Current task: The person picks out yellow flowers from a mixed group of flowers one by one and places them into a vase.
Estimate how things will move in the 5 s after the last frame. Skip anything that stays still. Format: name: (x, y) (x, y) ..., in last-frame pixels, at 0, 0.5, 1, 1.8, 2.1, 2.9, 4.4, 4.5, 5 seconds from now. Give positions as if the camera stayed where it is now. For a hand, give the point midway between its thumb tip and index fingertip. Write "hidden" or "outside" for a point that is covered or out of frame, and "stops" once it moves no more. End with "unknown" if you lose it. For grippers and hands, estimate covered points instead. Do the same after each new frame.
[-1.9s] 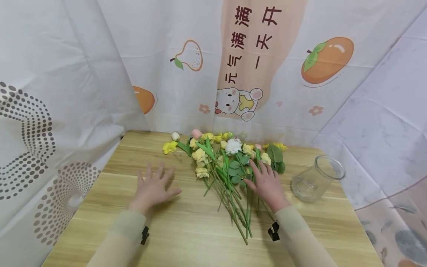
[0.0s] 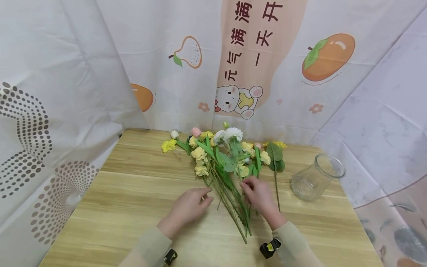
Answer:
white flower stem with leaves: (234, 156) (231, 165) (228, 168) (169, 133) (142, 139) (136, 159) (142, 164) stops
pale yellow tulip: hidden hidden hidden (229, 155) (223, 155) (271, 138) (310, 130) stops
left hand: (216, 195) (215, 199) (214, 210) (172, 177) (148, 182) (121, 200) (161, 198) stops
right hand: (244, 186) (233, 194) (243, 200) (246, 199) (244, 198) (316, 161) (332, 159) (329, 159) (326, 149)

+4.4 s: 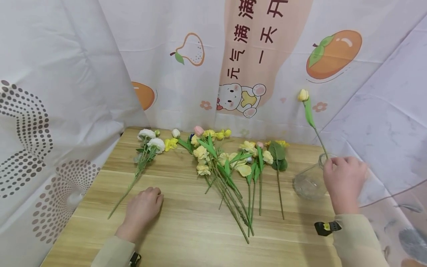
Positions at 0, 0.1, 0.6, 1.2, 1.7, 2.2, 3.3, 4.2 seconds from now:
pale yellow tulip: (315, 129) (314, 128) (314, 128) (333, 136) (324, 153) stops
pink tulip: (211, 151) (211, 151) (211, 151) (211, 151) (211, 151) (211, 151) (209, 159) (208, 151)
left hand: (163, 198) (164, 197) (166, 198) (167, 197) (175, 193) (183, 190) (200, 194) (207, 193)
right hand: (337, 159) (334, 159) (331, 148) (340, 159) (296, 166) (245, 194) (233, 202) (225, 197)

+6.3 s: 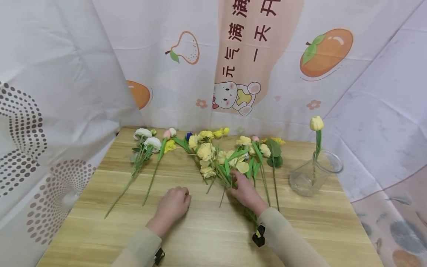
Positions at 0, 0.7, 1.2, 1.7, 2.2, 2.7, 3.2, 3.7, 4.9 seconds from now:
bunch of pale yellow ruffled flowers: (216, 165) (219, 157) (225, 139) (230, 134) (238, 129) (246, 124) (250, 116) (241, 117) (265, 104)
branching yellow poppy stem: (219, 171) (220, 167) (220, 152) (221, 152) (215, 142) (202, 155) (195, 161) (195, 164) (196, 167)
pink tulip: (262, 166) (262, 166) (251, 155) (249, 152) hidden hidden hidden hidden (232, 140)
yellow carnation: hidden hidden (210, 126) (212, 126) (217, 118) (222, 119) (226, 111) (211, 131) (199, 157)
left hand: (192, 198) (188, 201) (195, 195) (237, 199) (215, 190) (186, 190) (164, 194) (165, 197) (178, 200)
right hand: (232, 182) (245, 179) (248, 165) (248, 163) (252, 160) (262, 156) (272, 152) (279, 145) (286, 137)

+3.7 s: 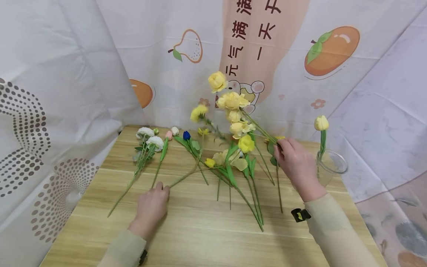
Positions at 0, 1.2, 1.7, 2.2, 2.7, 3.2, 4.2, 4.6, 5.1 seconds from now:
bunch of pale yellow ruffled flowers: (245, 116) (270, 103) (277, 105) (273, 106) (274, 107) (272, 107) (296, 101) (330, 97) (325, 98)
pink tulip: hidden (236, 140) (218, 148) (218, 142) (214, 141) (211, 143) (189, 131) (147, 145) (135, 161)
yellow carnation: (216, 131) (210, 169) stops
left hand: (168, 196) (181, 200) (200, 195) (206, 186) (213, 160) (226, 153) (186, 146) (142, 158) (127, 176)
right hand: (283, 145) (291, 137) (275, 142) (263, 141) (264, 141) (263, 142) (283, 136) (316, 131) (332, 128)

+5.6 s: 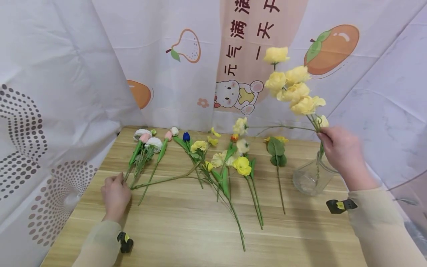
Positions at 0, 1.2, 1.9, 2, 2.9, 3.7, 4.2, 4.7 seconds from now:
bunch of pale yellow ruffled flowers: (306, 110) (323, 129) stops
branching yellow poppy stem: (197, 166) (197, 167) (197, 165) (197, 162) (200, 163) (211, 169) (211, 168) (224, 152)
pink tulip: (131, 166) (123, 176) stops
yellow carnation: (209, 171) (209, 171) (209, 171) (209, 171) (193, 159) (196, 159) stops
left hand: (124, 180) (176, 180) (176, 181) (177, 179) (211, 180) (204, 190) (187, 184) (183, 162)
right hand: (326, 132) (336, 160) (265, 195) (262, 196) (253, 194) (233, 199) (226, 194) (245, 174)

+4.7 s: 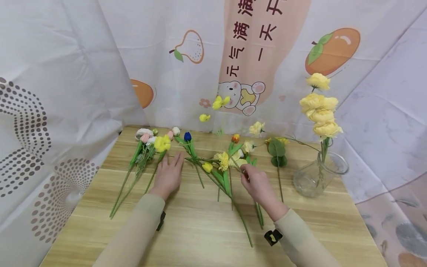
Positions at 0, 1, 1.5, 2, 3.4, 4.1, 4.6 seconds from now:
branching yellow poppy stem: (225, 152) (264, 135) (294, 141) (337, 150) stops
yellow carnation: (199, 159) (206, 165) (205, 167) (203, 164) (216, 139) (200, 171) (198, 180)
left hand: (184, 162) (183, 167) (182, 170) (179, 171) (199, 157) (212, 183) (209, 197)
right hand: (246, 173) (303, 148) (322, 153) (343, 162) (284, 172) (263, 186) (249, 190)

